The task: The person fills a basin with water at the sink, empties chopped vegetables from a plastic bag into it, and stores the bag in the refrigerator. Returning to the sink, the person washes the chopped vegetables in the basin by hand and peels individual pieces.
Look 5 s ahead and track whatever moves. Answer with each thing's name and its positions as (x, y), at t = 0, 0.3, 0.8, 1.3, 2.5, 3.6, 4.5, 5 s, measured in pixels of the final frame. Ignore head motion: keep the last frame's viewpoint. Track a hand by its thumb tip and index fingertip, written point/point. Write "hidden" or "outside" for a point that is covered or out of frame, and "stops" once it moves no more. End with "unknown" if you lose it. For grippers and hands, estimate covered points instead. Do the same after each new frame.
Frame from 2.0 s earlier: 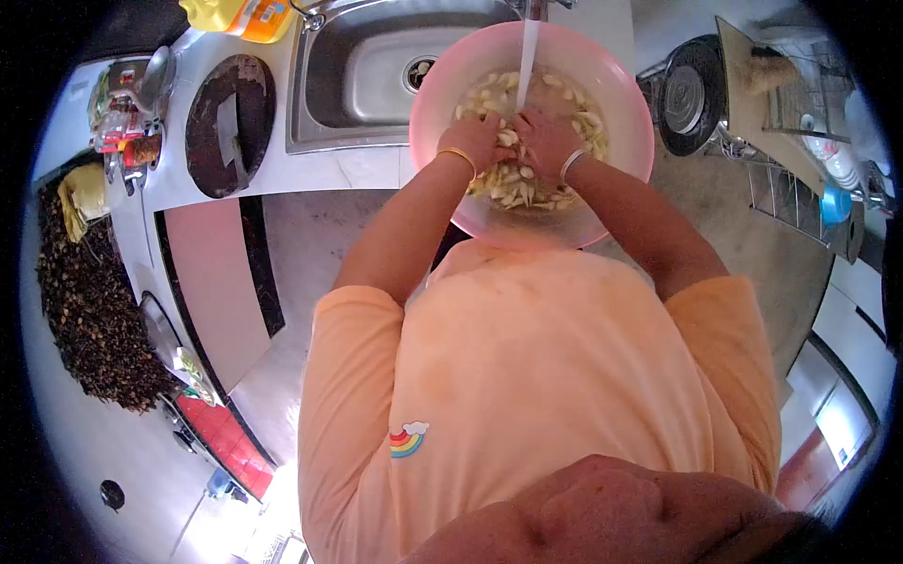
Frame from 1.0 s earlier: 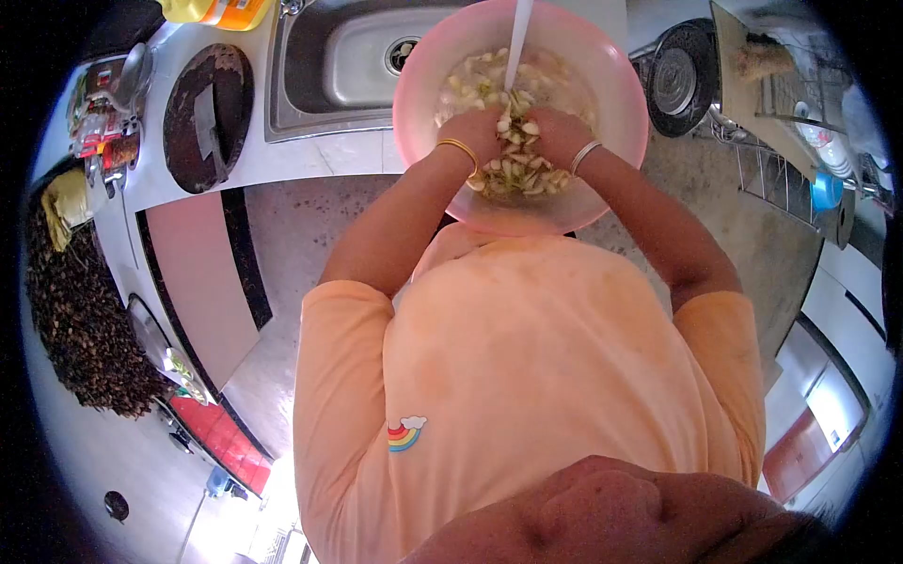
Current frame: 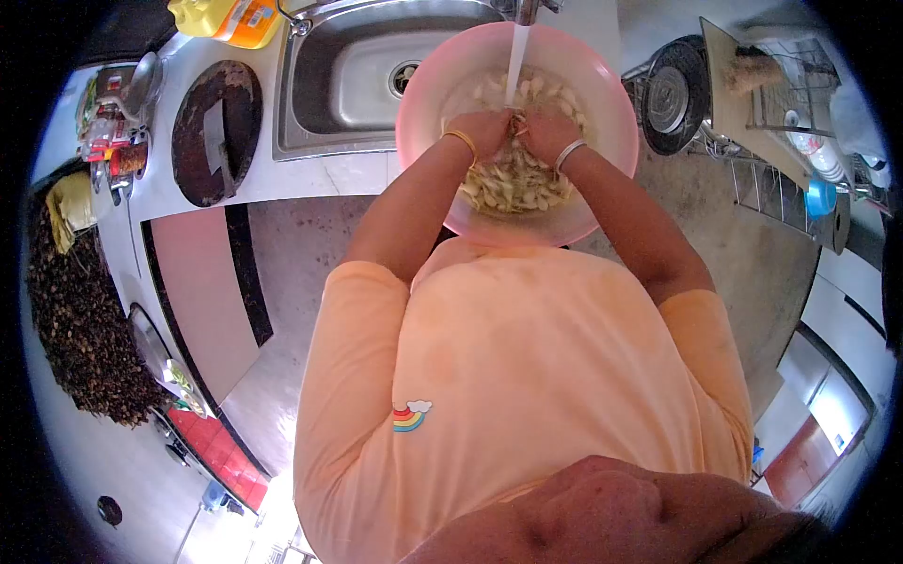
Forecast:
chopped pale green vegetables: (516, 164) (515, 161) (518, 159) (516, 158) (533, 145) (534, 140) (540, 137) (518, 158)
left hand: (505, 135)/(505, 122) (474, 167)/(481, 134) (497, 159)/(503, 127) (509, 166)/(501, 133) (496, 122)/(524, 126) (470, 88)/(495, 92) (485, 97)/(527, 101) (483, 116)/(480, 118)
right hand: (529, 133)/(527, 121) (546, 161)/(529, 120) (536, 153)/(524, 126) (525, 175)/(527, 130) (502, 132)/(504, 117) (482, 100)/(493, 93) (501, 104)/(509, 106) (527, 98)/(539, 85)

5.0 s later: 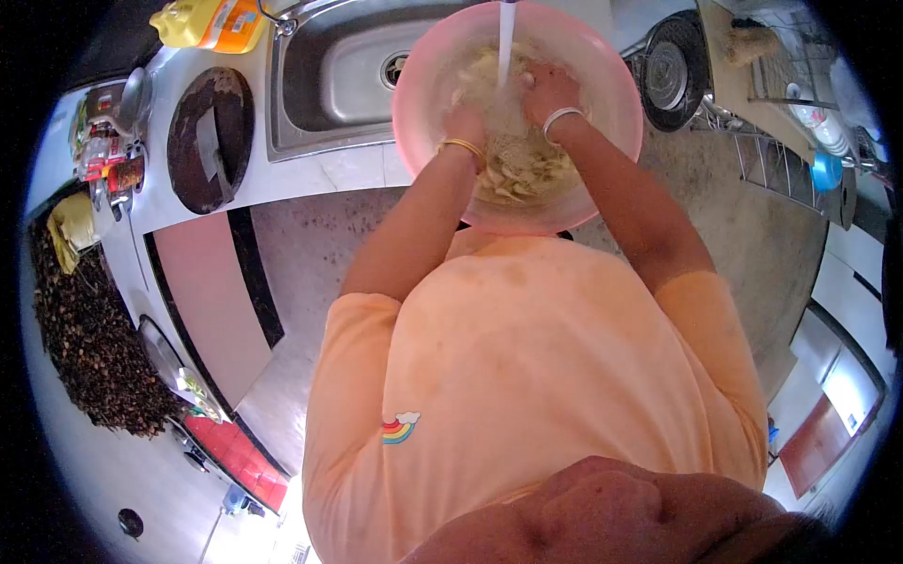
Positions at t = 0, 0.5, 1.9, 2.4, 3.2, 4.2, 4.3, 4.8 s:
chopped pale green vegetables: (516, 141) (544, 117) (526, 126) (523, 130) (539, 117) (523, 132) (521, 132) (530, 112)
left hand: (477, 101)/(474, 103) (489, 102)/(521, 104) (461, 70)/(491, 66) (457, 71)/(482, 69) (485, 72)/(519, 70) (500, 116)/(493, 117) (508, 114)/(504, 123) (495, 88)/(525, 87)
right hand: (521, 79)/(532, 66) (501, 101)/(507, 94) (485, 72)/(485, 67) outside (485, 86)/(481, 81) (538, 125)/(541, 117) (524, 124)/(527, 123) (503, 109)/(502, 95)

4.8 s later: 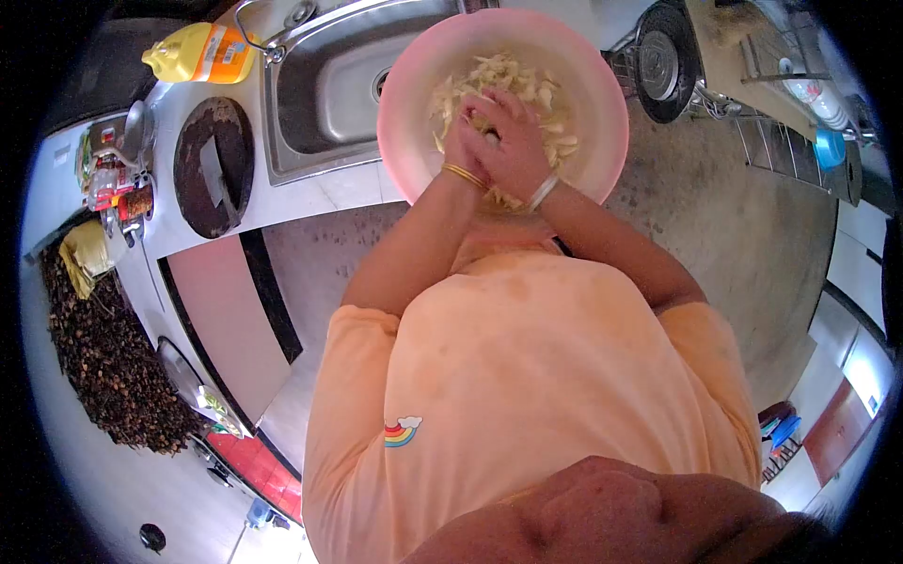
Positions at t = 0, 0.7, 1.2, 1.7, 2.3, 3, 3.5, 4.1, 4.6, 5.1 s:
chopped pale green vegetables: (508, 118) (502, 133) (497, 132) (492, 137) (497, 119) (493, 136) (504, 122) (502, 137) (509, 150) (492, 138)
left hand: (472, 98)/(503, 94) (463, 100)/(473, 95) (482, 135)/(504, 141) (469, 121)/(503, 120) (484, 108)/(510, 105) (417, 102)/(445, 90) (447, 94)/(480, 84) (470, 120)/(464, 108) (493, 139)/(503, 149) (455, 118)/(494, 117)
right hand: (478, 119)/(478, 104) (533, 99)/(536, 85) (508, 150)/(514, 145) (497, 117)/(486, 120) (484, 109)/(482, 97) (446, 80)/(462, 71) (465, 99)/(474, 86) (512, 97)/(518, 76) (509, 132)/(508, 147) (508, 105)/(497, 106)

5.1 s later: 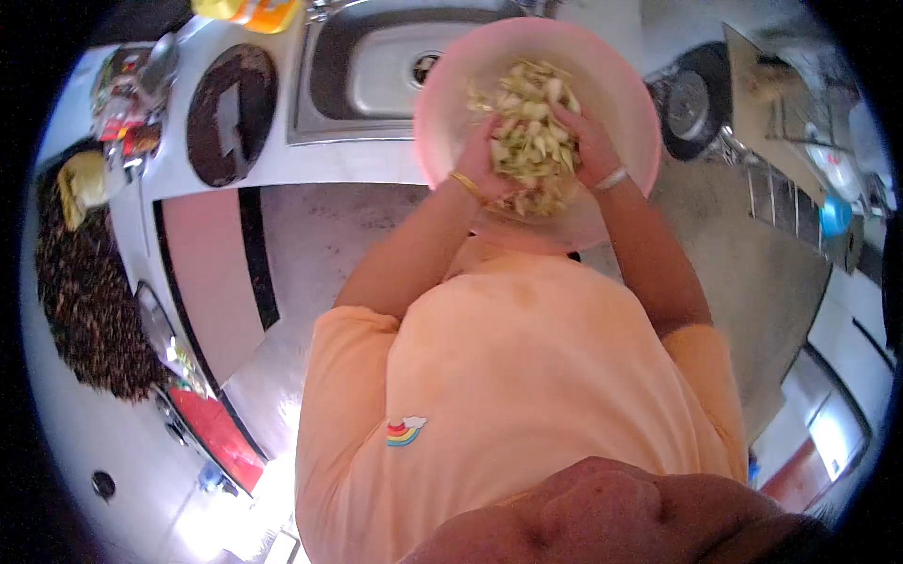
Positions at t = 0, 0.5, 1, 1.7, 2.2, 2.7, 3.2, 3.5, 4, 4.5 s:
chopped pale green vegetables: (532, 141) (515, 121) (516, 137) (527, 141) (526, 142) (532, 146) (536, 145) (542, 160) stops
pale vegetable piece: hidden hidden hidden hidden hidden hidden hidden (500, 81) (500, 101) (504, 115)
left hand: (498, 114)/(535, 121) (510, 100)/(538, 105) (519, 133)/(503, 87) (506, 123)/(497, 101) (501, 116)/(492, 96) (510, 119)/(511, 99) (513, 121)/(505, 110) (513, 92)/(504, 75) (504, 118)/(492, 97) (515, 126)/(504, 105)
right hand: (554, 113)/(540, 111) (514, 125)/(520, 102) (539, 112)/(544, 79) (538, 115)/(542, 91) (536, 115)/(539, 95) (544, 120)/(545, 95) (542, 124)/(540, 97) (545, 115)/(542, 86) (524, 108)/(520, 89) (528, 121)/(522, 108)

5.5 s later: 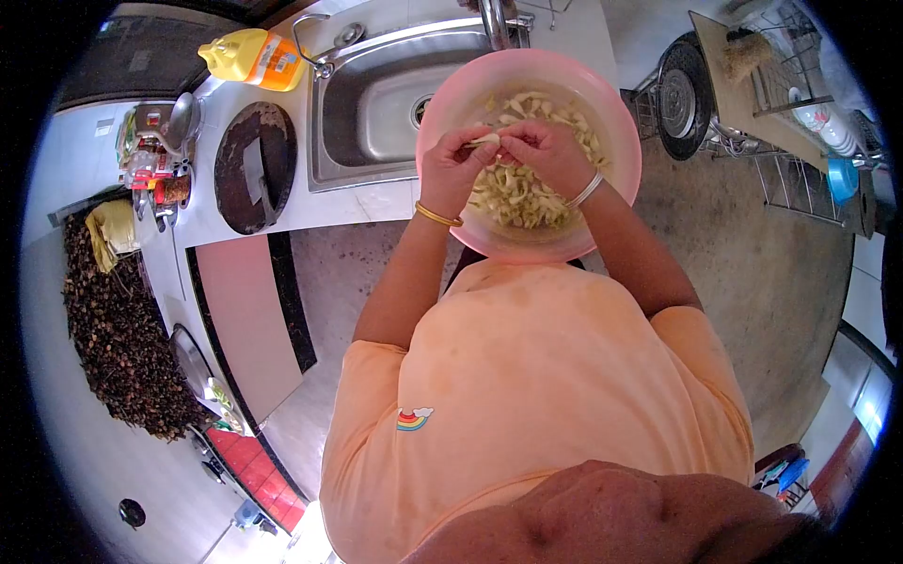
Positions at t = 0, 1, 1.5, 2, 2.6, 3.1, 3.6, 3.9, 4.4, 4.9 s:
pale vegetable piece: hidden hidden (491, 121) (481, 133) (485, 135) (447, 152) (451, 147) (470, 159) (466, 158) hidden
pale vegetable piece: hidden hidden hidden hidden hidden hidden (486, 103) (490, 132) stops
left hand: (493, 149)/(487, 133) (481, 155)/(475, 146) (468, 131)/(471, 127) (474, 131)/(480, 131) (475, 132)/(482, 134) (438, 125)/(453, 123) (428, 125)/(458, 117) (473, 129)/(482, 130) (469, 132)/(473, 127) (477, 134)/(481, 129)
right hand: (507, 141)/(501, 144) (538, 120)/(537, 111) (496, 125)/(494, 118) (489, 132)/(488, 124) (501, 133)/(497, 134) (494, 130)/(491, 117) (482, 113)/(482, 102) (485, 140)/(488, 121) (490, 140)/(489, 125) (494, 139)/(492, 132)

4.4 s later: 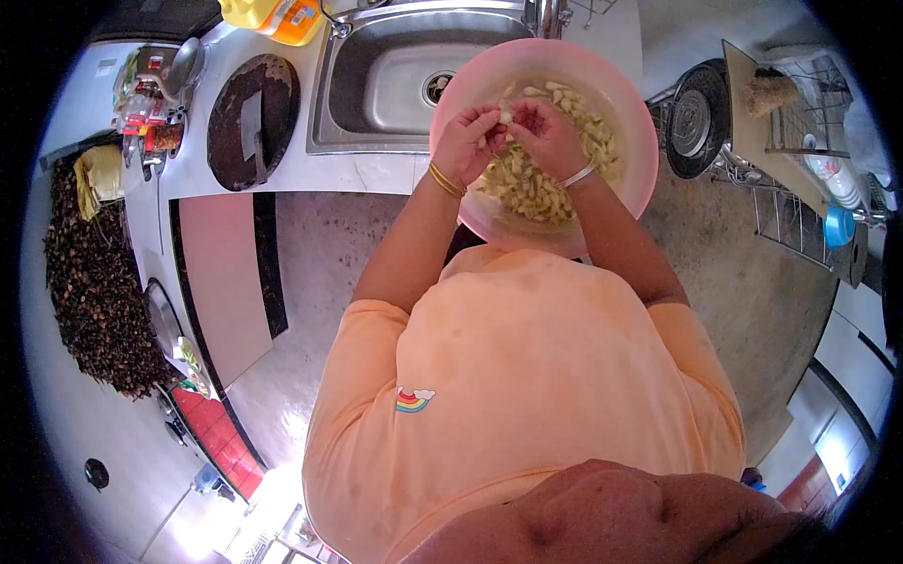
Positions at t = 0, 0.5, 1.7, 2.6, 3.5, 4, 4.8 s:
pale vegetable piece: (483, 141) hidden hidden (452, 141) (489, 155) (492, 151) hidden
pale vegetable piece: (505, 117) (510, 122) (504, 117) (465, 121) hidden hidden hidden
left hand: (492, 115)/(496, 110) (499, 119)/(503, 115) (491, 116)/(495, 111) (449, 109)/(460, 104) (491, 127)/(496, 132) (492, 131)/(493, 128) (518, 114)/(517, 104)
right hand: (512, 127)/(513, 111) (515, 127)/(514, 119) (517, 123)/(512, 120) (545, 104)/(545, 83) (509, 130)/(509, 123) (508, 133)/(508, 132) (540, 120)/(545, 120)

